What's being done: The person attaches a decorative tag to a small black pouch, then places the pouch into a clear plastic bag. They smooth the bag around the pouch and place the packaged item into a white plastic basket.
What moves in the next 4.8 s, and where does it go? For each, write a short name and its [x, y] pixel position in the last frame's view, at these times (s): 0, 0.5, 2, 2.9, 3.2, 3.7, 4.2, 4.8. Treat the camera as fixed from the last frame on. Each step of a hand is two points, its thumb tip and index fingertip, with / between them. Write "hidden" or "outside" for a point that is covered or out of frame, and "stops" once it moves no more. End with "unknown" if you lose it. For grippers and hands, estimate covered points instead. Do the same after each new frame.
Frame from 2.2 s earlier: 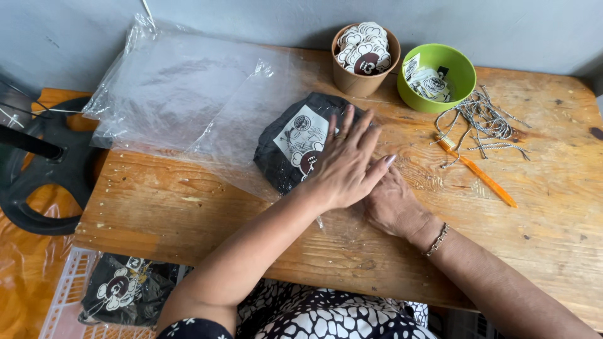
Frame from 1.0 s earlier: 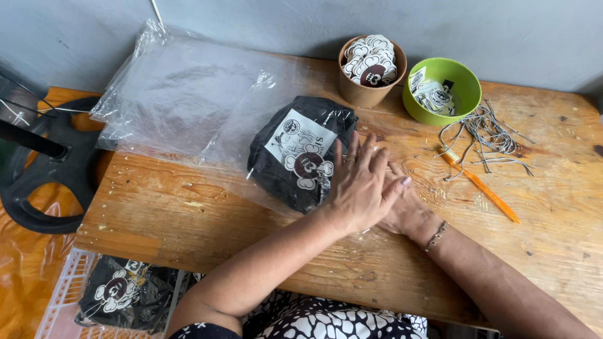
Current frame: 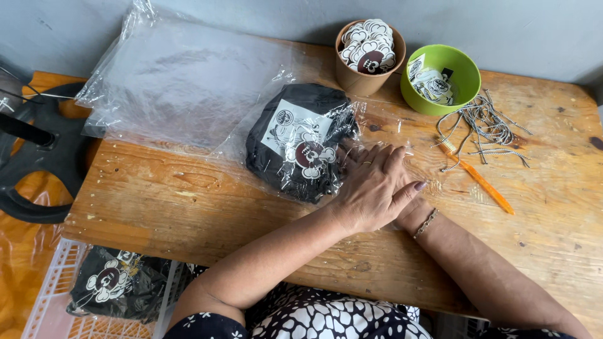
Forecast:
black pouch with white label and skull tag: [301, 141] [287, 138] [292, 138] [320, 163] [319, 165] [323, 168] [325, 178] [365, 153]
clear plastic bag: [325, 154] [320, 154] [332, 160] [352, 178] [353, 179] [365, 184] [368, 180] [373, 102]
left hand: [424, 185]/[406, 145] [417, 173]/[405, 136] [391, 170]/[382, 144] [389, 189]/[388, 166] [386, 189]/[394, 162] [375, 138]/[387, 124] [376, 127]/[372, 124] [315, 79]/[309, 85]
right hand: [372, 202]/[371, 189] [361, 194]/[358, 180] [401, 230]/[407, 228] [380, 168]/[404, 139] [369, 185]/[387, 148] [389, 225]/[391, 229] [390, 249]/[393, 253] [444, 132]/[445, 120]

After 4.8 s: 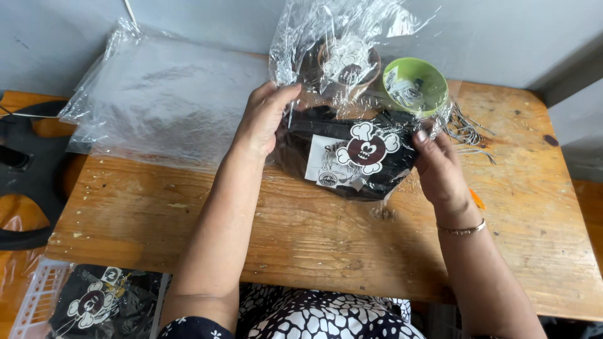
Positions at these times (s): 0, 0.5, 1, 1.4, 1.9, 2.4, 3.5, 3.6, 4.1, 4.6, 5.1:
black pouch with white label and skull tag: [349, 155] [352, 162] [362, 171] [368, 180] [372, 178] [352, 178] [354, 196] [353, 196] [379, 191] [354, 185] [355, 181]
clear plastic bag: [353, 108] [365, 109] [374, 121] [368, 145] [370, 153] [355, 155] [352, 187] [352, 187] [374, 187] [350, 183] [352, 180]
left hand: [299, 88]/[294, 94] [296, 104]/[291, 106] [287, 90]/[293, 94] [299, 119]/[303, 120] [311, 122]/[312, 120] [297, 108]/[291, 111] [324, 134]/[324, 134] [320, 128]/[315, 125] [310, 117]/[312, 126] [317, 163]/[295, 126] [328, 148]/[310, 124]
right hand: [418, 132]/[418, 122] [442, 113]/[438, 112] [487, 103]/[444, 105] [444, 129]/[444, 128] [457, 122]/[457, 127] [422, 150]/[454, 112] [414, 205]/[415, 194] [414, 207]/[418, 197] [443, 181]/[435, 170] [411, 150]/[419, 141] [397, 159]/[414, 135]

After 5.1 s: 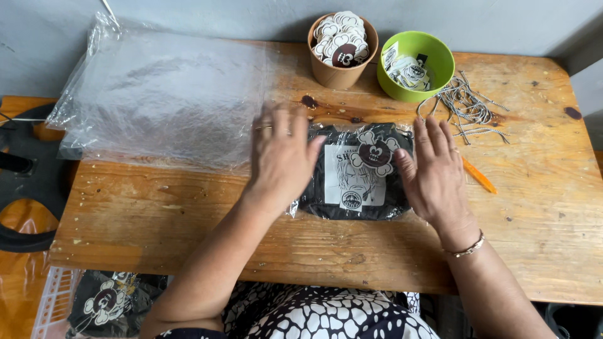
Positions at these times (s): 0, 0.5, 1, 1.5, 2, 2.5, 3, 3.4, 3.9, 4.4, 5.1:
black pouch with white label and skull tag: [353, 172] [349, 172] [349, 173] [348, 175] [348, 174] [347, 172] [348, 169] [348, 171] [349, 170] [344, 165] [341, 182]
clear plastic bag: [351, 171] [347, 171] [348, 171] [347, 172] [347, 172] [346, 170] [347, 167] [347, 169] [347, 169] [342, 165] [336, 186]
left hand: [323, 139]/[303, 113] [351, 175]/[342, 137] [348, 175]/[342, 139] [348, 174]/[341, 142] [347, 167]/[340, 144] [353, 164]/[345, 137] [349, 160]/[338, 129] [335, 163]/[336, 131] [348, 177]/[347, 143] [324, 144]/[308, 116] [323, 172]/[309, 158]
right hand: [398, 147]/[417, 119] [358, 181]/[375, 140] [354, 183]/[375, 140] [353, 183]/[375, 142] [356, 179]/[373, 143] [338, 166]/[350, 135] [356, 162]/[356, 131] [357, 159]/[368, 124] [355, 165]/[372, 130] [389, 146]/[424, 119] [364, 154]/[383, 125]

